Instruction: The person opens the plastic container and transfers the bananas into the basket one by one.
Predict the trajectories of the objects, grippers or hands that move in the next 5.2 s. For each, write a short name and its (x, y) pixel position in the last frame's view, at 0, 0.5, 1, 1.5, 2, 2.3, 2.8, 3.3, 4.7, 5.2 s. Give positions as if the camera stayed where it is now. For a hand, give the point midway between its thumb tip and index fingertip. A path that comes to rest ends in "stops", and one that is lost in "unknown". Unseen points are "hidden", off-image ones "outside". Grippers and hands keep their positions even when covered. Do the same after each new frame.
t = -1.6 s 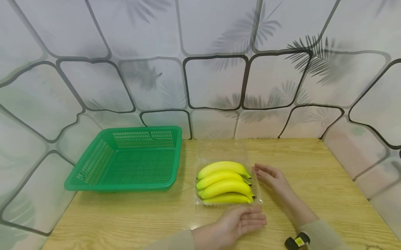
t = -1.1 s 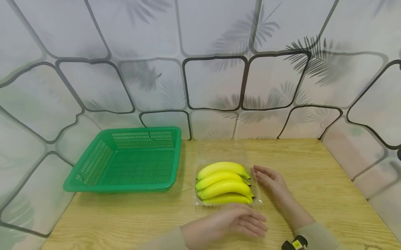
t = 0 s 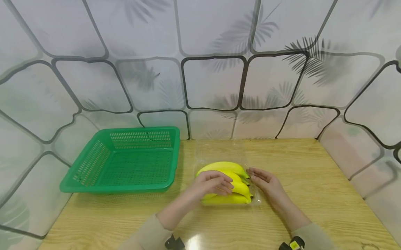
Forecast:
yellow banana: (236, 188) (236, 188) (236, 188) (229, 188) (229, 189) (229, 189) (228, 189) (229, 188) (211, 163) (194, 156)
left hand: (229, 180) (221, 174) (223, 179) (225, 184) (227, 187) (227, 188) (226, 189) (227, 188) (205, 164) (188, 159)

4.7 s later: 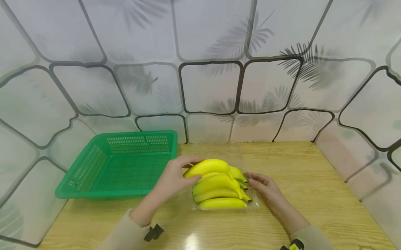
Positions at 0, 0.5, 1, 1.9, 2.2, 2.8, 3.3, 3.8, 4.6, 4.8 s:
yellow banana: (209, 167) (192, 159) (174, 156) (155, 159) (150, 158) (145, 168) (142, 175) stops
left hand: (203, 168) (185, 162) (168, 160) (149, 163) (145, 162) (142, 165) (143, 166) (148, 161) (163, 157) (167, 157)

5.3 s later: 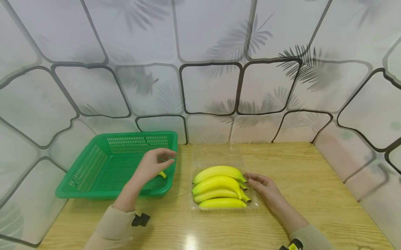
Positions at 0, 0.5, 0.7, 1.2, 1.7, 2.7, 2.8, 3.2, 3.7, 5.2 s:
left hand: (175, 158) (183, 160) (187, 161) (196, 165) (204, 170) (211, 178) (212, 178) (212, 181) (211, 184) (212, 188)

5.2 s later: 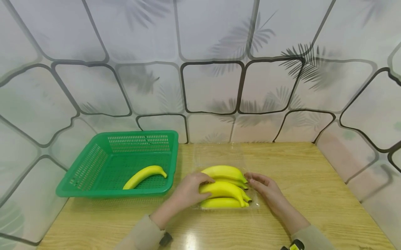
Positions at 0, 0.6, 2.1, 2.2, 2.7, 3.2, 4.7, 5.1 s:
yellow banana: (221, 188) (221, 188) (211, 172) (207, 170) (192, 161) (177, 155) (144, 161) (140, 167)
left hand: (213, 188) (214, 188) (202, 172) (200, 171) (183, 163) (166, 158) (133, 161) (132, 163)

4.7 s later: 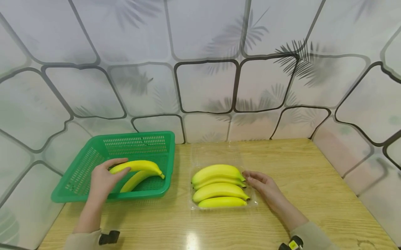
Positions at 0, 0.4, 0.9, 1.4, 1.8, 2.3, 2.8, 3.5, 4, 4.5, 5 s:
yellow banana: (138, 165) (134, 171) (139, 184) stops
left hand: (129, 164) (129, 165) (129, 166) (129, 162) (137, 161) (146, 158) (157, 156) (173, 154) (182, 156) (192, 158) (199, 161)

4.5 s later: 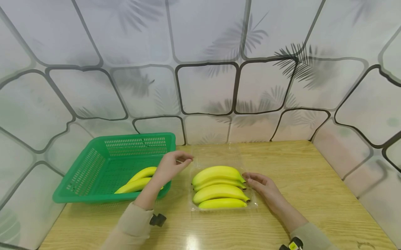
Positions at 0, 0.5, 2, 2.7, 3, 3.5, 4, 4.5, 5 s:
left hand: (192, 159) (200, 162) (209, 169) (208, 171) stops

